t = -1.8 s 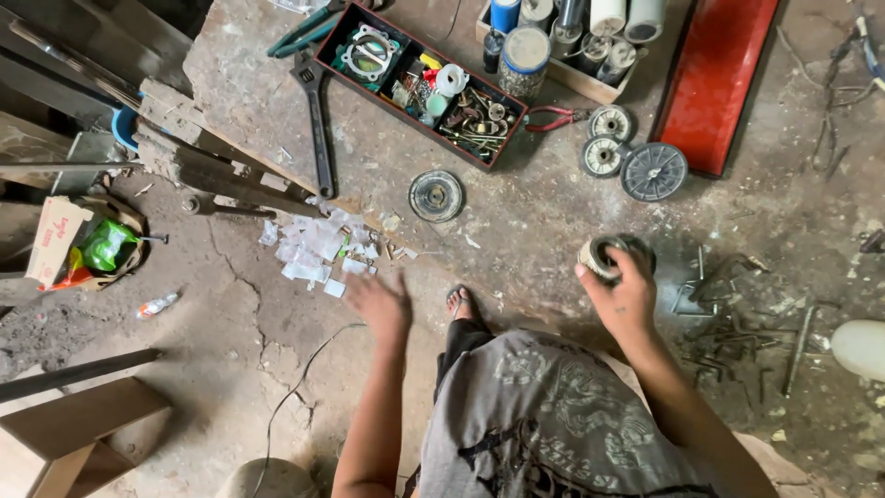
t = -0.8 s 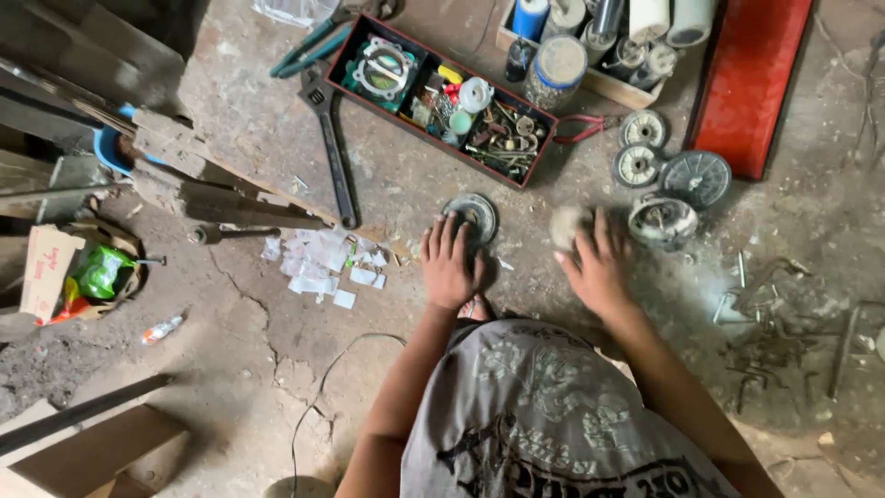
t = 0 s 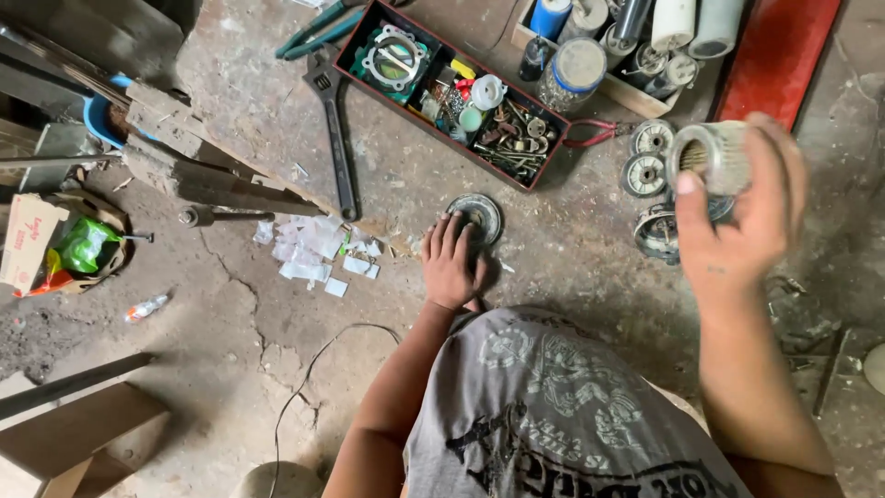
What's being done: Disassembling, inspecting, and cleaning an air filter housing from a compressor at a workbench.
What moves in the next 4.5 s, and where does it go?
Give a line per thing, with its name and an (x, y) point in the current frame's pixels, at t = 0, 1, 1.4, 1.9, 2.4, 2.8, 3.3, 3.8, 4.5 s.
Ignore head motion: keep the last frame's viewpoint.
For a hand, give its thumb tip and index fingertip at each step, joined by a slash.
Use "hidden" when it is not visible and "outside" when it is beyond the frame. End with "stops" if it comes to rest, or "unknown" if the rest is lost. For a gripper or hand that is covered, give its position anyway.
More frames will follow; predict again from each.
pleated cylindrical air filter element: (714, 158) (593, 208) (603, 184) (580, 203) (639, 149) (572, 222) (601, 191) (570, 222) (693, 182)
right hand: (681, 167)/(742, 130) (580, 233)/(579, 223) (583, 196)/(601, 157) (582, 215)/(596, 193) (600, 162)/(639, 118) (581, 223)/(591, 222) (586, 209)/(605, 160) (567, 236)/(587, 210) (656, 189)/(695, 124)

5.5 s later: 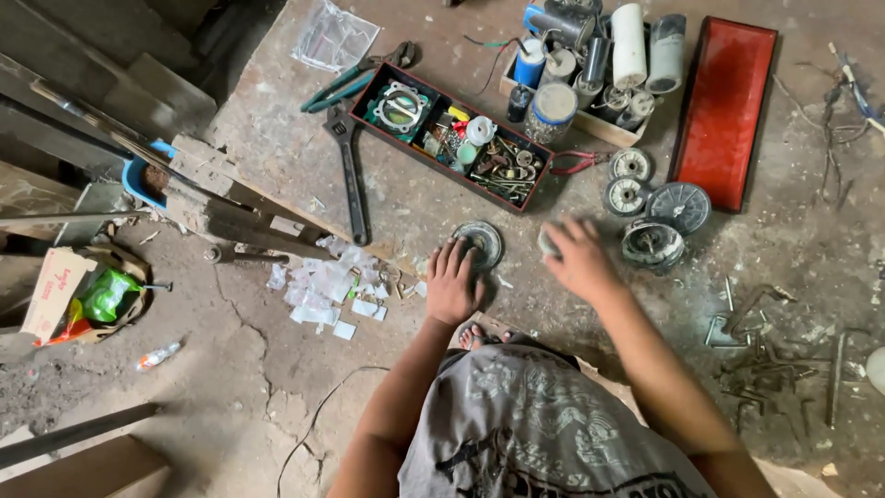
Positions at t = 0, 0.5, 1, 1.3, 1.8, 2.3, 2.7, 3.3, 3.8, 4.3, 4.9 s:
pleated cylindrical air filter element: (553, 242) (549, 235) (566, 220) (626, 164) (555, 235) (573, 190) (554, 248) (566, 298) (588, 302) (608, 319) (606, 307)
black round filter housing cup: (651, 246) (651, 246) (651, 246) (651, 246) (651, 246) (651, 246) (651, 246) (651, 246) (651, 246) (645, 240) (632, 256)
left hand: (482, 276)/(475, 248) (481, 274)/(474, 247) (480, 274)/(474, 248) (482, 273)/(475, 247) (481, 271)/(475, 246) (481, 274)/(476, 247) (481, 275)/(475, 245) (540, 317)/(534, 276) (602, 333)/(576, 276) (615, 341)/(602, 308) (632, 334)/(582, 285)
right hand: (547, 257)/(544, 223) (545, 266)/(555, 232) (561, 241)/(562, 205) (610, 179)/(611, 142) (551, 260)/(562, 234) (569, 206)/(568, 166) (552, 269)/(558, 242) (553, 304)/(557, 280) (620, 271)/(622, 251) (661, 258)/(685, 235) (657, 274)/(662, 257)

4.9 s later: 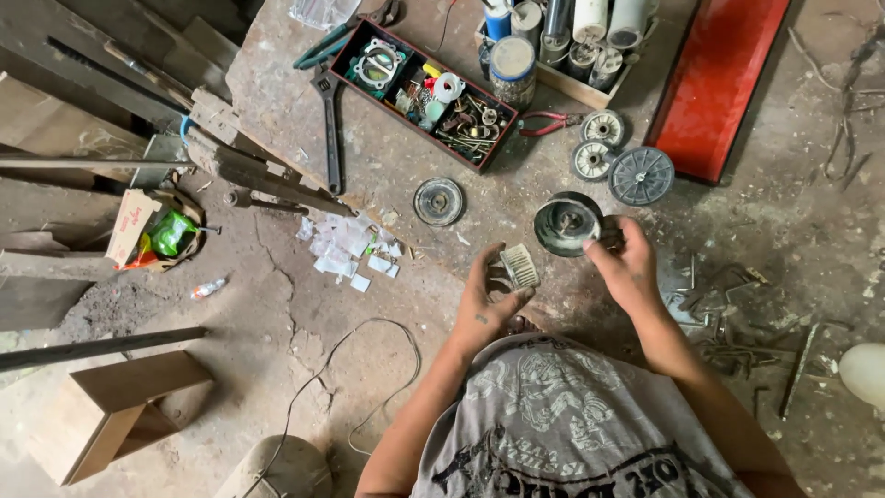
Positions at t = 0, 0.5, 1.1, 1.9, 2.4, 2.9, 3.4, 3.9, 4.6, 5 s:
pleated cylindrical air filter element: (517, 267) (520, 280) (568, 294) (561, 309) (557, 306) (501, 290) (454, 277) (512, 241) (533, 248) (550, 230)
black round filter housing cup: (568, 224) (561, 237) (546, 233) (530, 239) (526, 237) (554, 169) (540, 205) (534, 228) (535, 251) (549, 236)
round ribbed filter housing lid: (438, 202) (438, 202) (438, 202) (438, 202) (438, 202) (438, 202) (438, 202) (438, 202) (438, 202) (461, 209)
left hand: (534, 294)/(501, 246) (538, 299)/(509, 258) (579, 311)/(559, 251) (569, 308)/(555, 251) (550, 297)/(540, 258) (497, 285)/(458, 234) (478, 289)/(445, 264) (534, 263)/(496, 220) (511, 230)/(479, 198) (481, 236)/(455, 180)
right hand: (586, 243)/(599, 227) (579, 228)/(577, 220) (552, 257)/(568, 226) (535, 267)/(556, 233) (532, 262)/(553, 229) (541, 202)/(575, 158) (543, 241)/(539, 209) (551, 224)/(531, 212) (551, 235)/(538, 248) (570, 240)/(552, 248)

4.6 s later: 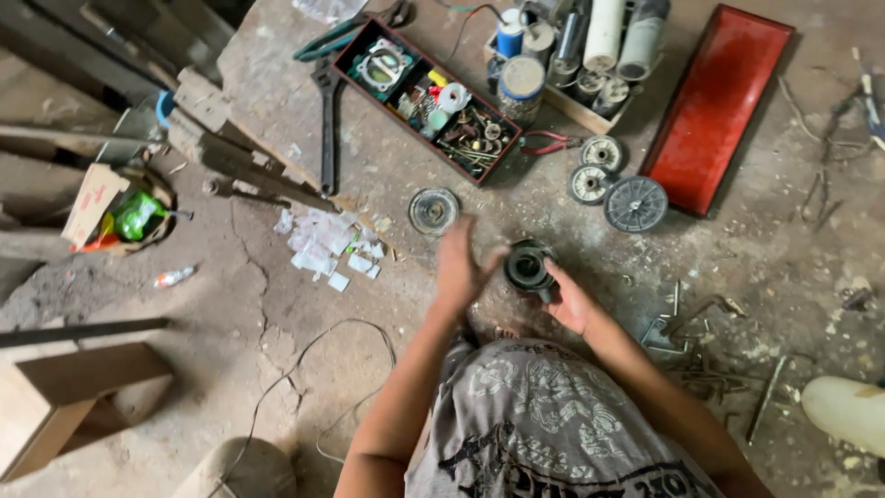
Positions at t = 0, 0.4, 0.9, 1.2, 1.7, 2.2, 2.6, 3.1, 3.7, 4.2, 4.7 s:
pleated cylindrical air filter element: (527, 267) (544, 250) hidden hidden hidden hidden hidden hidden hidden hidden hidden
black round filter housing cup: (528, 270) (543, 255) (542, 275) (545, 280) (540, 280) (543, 281) (532, 289) (478, 284) (417, 346) (396, 435) (410, 460)
round ribbed filter housing lid: (433, 210) (457, 221) (538, 259) (544, 273) (539, 272) (542, 273) (531, 282) (471, 284) (416, 349) (396, 442) (410, 465)
left hand: (508, 249)/(479, 215) (476, 251)/(454, 192) (529, 291)/(522, 249) (534, 303)/(536, 252) (524, 301)/(531, 254) (520, 304)/(534, 258) (531, 273)/(528, 257) (469, 280)/(459, 266) (414, 350)/(386, 337) (392, 443)/(369, 429) (410, 473)/(386, 452)
right hand: (546, 255)/(531, 266) (563, 261)/(545, 267) (560, 272)/(549, 272) (557, 266)/(553, 265) (566, 266)/(562, 264) (574, 270)/(561, 273) (553, 283)/(566, 277) (570, 265)/(571, 253) (425, 339)/(417, 341) (408, 424)/(398, 416) (434, 439)/(426, 426)

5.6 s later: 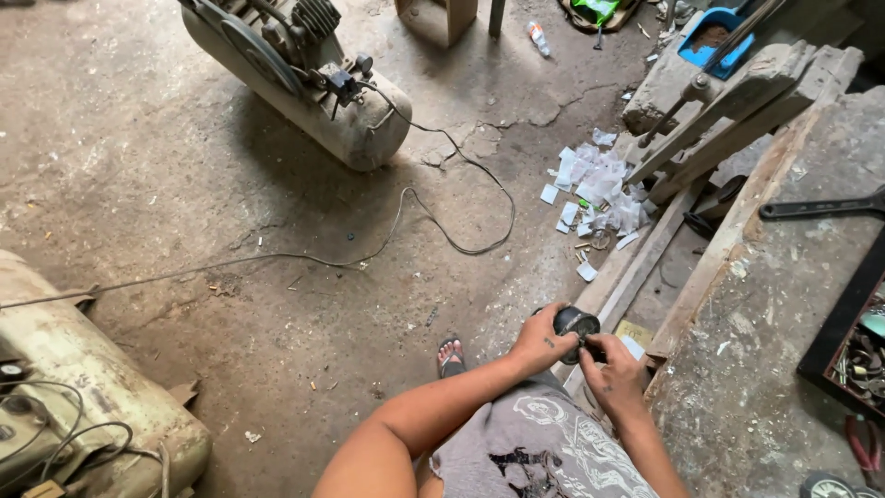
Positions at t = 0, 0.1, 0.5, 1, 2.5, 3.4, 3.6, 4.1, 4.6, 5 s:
black round filter housing cup: (574, 332) (570, 329) (569, 317) (576, 307) (572, 305) (571, 312) (570, 309) (569, 311) (571, 312) (572, 318)
round ribbed filter housing lid: (581, 336) (577, 333) (575, 320) (584, 308) (579, 308) (580, 316) stops
left hand: (574, 335)/(573, 309) (569, 331)/(566, 304) (574, 316)/(558, 287) (583, 306)/(572, 272) (574, 304)/(563, 273) (576, 314)/(566, 280) (577, 309)/(563, 277) (577, 308)/(563, 275) (576, 309)/(564, 278) (578, 316)/(565, 284)
right hand: (582, 351)/(587, 339) (578, 349)/(584, 335) (579, 334)/(586, 314) (587, 319)/(586, 326) (574, 332)/(585, 311) (573, 336)/(581, 334) (577, 334)/(592, 309) (582, 322)/(588, 314) (583, 326)/(602, 312) (585, 322)/(585, 334)

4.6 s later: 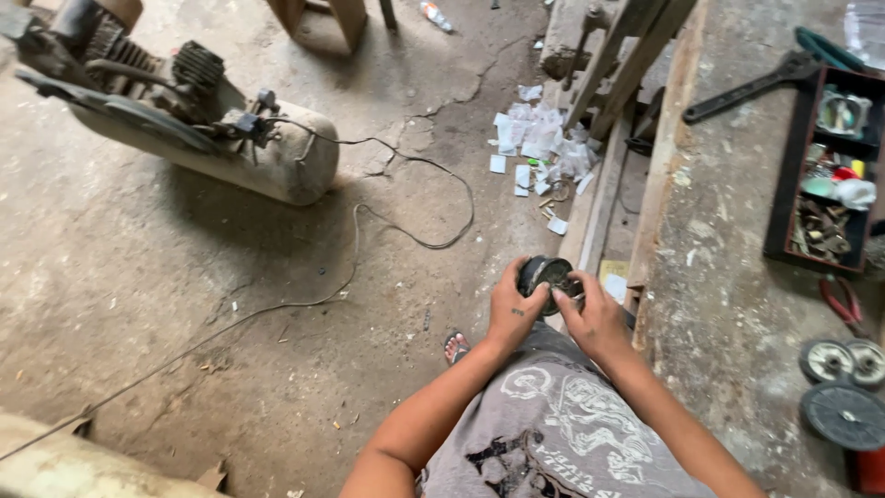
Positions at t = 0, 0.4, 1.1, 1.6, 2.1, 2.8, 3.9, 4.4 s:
black round filter housing cup: (545, 282) (546, 288) (530, 291) (498, 295) (487, 286) (507, 314) (796, 335) (796, 335)
round ribbed filter housing lid: (553, 286) (553, 290) (534, 293) (500, 299) (493, 290) (518, 320) hidden hidden
gray round housing with spoked cover: (843, 416) (843, 416) (843, 416) (843, 416) (843, 416) (843, 416) (861, 401) (792, 387)
left hand: (544, 281)/(524, 254) (548, 288)/(527, 260) (528, 294)/(510, 265) (511, 328)/(493, 269) (498, 333)/(482, 254) (505, 353)/(526, 290) (596, 214)/(584, 205) (612, 184)/(602, 174)
right hand: (557, 294)/(571, 274) (558, 289)/(563, 300) (536, 297)/(540, 290) (513, 303)/(524, 302) (508, 297)/(515, 287) (522, 312)/(526, 329) (804, 378)/(877, 409) (837, 354)/(853, 363)

